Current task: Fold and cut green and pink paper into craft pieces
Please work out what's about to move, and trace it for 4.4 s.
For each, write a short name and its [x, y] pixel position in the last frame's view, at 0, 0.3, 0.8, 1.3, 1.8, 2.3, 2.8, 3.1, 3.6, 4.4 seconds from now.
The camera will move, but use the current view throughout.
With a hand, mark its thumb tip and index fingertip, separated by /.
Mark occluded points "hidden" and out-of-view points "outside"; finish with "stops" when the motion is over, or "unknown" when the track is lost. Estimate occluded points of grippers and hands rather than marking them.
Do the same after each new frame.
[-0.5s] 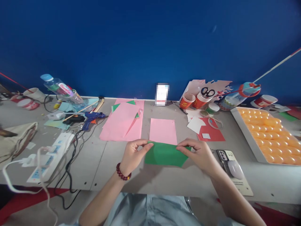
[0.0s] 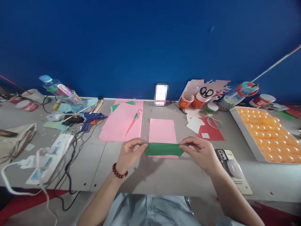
green paper sheet: [164, 149] [165, 149] [158, 129] [157, 128] [157, 128] [157, 128] [156, 130] [156, 130] [155, 131] [155, 132]
left hand: [147, 144]/[148, 146] [156, 149]/[156, 147] [159, 139]/[164, 139] [157, 140]/[160, 139] [158, 140]/[161, 140] [160, 137]/[160, 137] [159, 138]/[159, 140] [159, 139]/[159, 141] [162, 139]/[163, 139] [161, 140]/[163, 139]
right hand: [180, 146]/[180, 146] [178, 146]/[178, 147] [182, 136]/[176, 137] [171, 138]/[167, 138] [171, 137]/[168, 138] [170, 136]/[167, 137] [168, 139]/[164, 139] [168, 139]/[164, 139] [168, 139]/[164, 139] [169, 138]/[167, 140]

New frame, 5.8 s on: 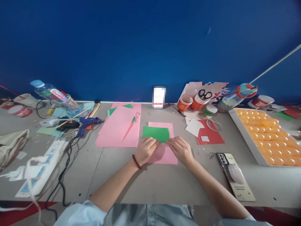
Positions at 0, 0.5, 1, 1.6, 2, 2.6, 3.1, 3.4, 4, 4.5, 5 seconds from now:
green paper sheet: [156, 135] [156, 135] [159, 134] [160, 136] [162, 135] [159, 137] [161, 136] [161, 136] [160, 136] [163, 135] [163, 135]

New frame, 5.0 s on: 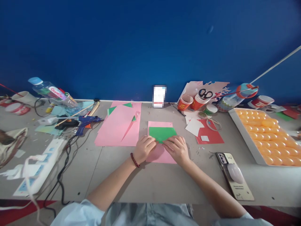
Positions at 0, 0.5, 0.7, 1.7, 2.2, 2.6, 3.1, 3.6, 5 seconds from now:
left hand: [157, 144]/[157, 146] [159, 145]/[161, 144] [159, 146]/[161, 145] [158, 145]/[160, 145] [158, 145]/[163, 144] [159, 146]/[162, 144] [158, 146]/[160, 139] [155, 146]/[157, 146] [153, 156]/[155, 149]
right hand: [165, 143]/[164, 143] [165, 144]/[163, 145] [165, 144]/[163, 146] [166, 142]/[164, 142] [167, 143]/[164, 143] [167, 143]/[164, 144] [165, 144]/[163, 140] [167, 146]/[161, 143] [181, 147]/[174, 142]

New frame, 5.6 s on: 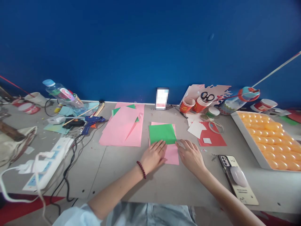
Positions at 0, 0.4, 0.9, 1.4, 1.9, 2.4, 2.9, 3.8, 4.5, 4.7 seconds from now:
green paper sheet: [162, 134] [162, 134] [162, 134] [162, 134] [162, 135] [162, 134] [160, 134] [166, 163] stops
left hand: [167, 158]/[167, 145] [167, 159]/[168, 145] [165, 159]/[167, 145] [160, 157]/[162, 145] [146, 151]/[151, 147] [153, 144]/[154, 145] [151, 140]/[153, 140] [158, 150]/[160, 136] stops
right hand: [183, 149]/[176, 143] [169, 151]/[166, 142] [180, 146]/[178, 140] [171, 153]/[167, 143] [170, 150]/[167, 143] [171, 142]/[168, 142] [171, 141]/[171, 140] [173, 164]/[166, 161] [170, 159]/[165, 157] [172, 160]/[169, 158]

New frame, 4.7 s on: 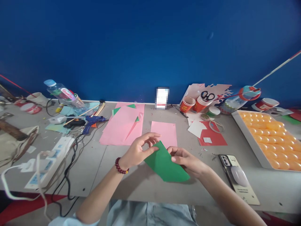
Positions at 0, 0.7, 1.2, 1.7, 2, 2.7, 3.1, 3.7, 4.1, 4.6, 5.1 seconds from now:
green paper sheet: [166, 163] [166, 156] [168, 136] [163, 127] [161, 132] [157, 128] [153, 132] stops
left hand: [157, 147]/[160, 136] [157, 146]/[158, 141] [161, 137]/[162, 137] [155, 143]/[160, 143] [159, 148]/[161, 148] [154, 147]/[157, 147] [162, 155]/[164, 144] [166, 146]/[166, 142] [164, 144]/[167, 141] [164, 145]/[168, 138] [165, 145]/[168, 135]
right hand: [171, 159]/[169, 157] [170, 149]/[170, 151] [174, 139]/[172, 140] [166, 141]/[163, 143] [167, 144]/[165, 146] [167, 140]/[161, 138] [166, 140]/[163, 138] [167, 131]/[168, 132] [170, 127]/[170, 129] [169, 128]/[171, 129] [168, 128]/[169, 131]

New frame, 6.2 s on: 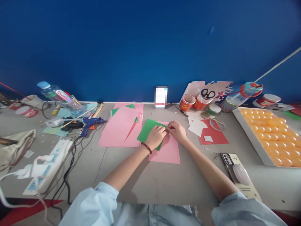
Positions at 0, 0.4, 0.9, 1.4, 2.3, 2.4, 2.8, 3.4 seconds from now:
left hand: [164, 132]/[164, 135] [163, 136]/[163, 140] [160, 141]/[161, 146] [159, 147]/[160, 152] [163, 144]/[167, 138] stops

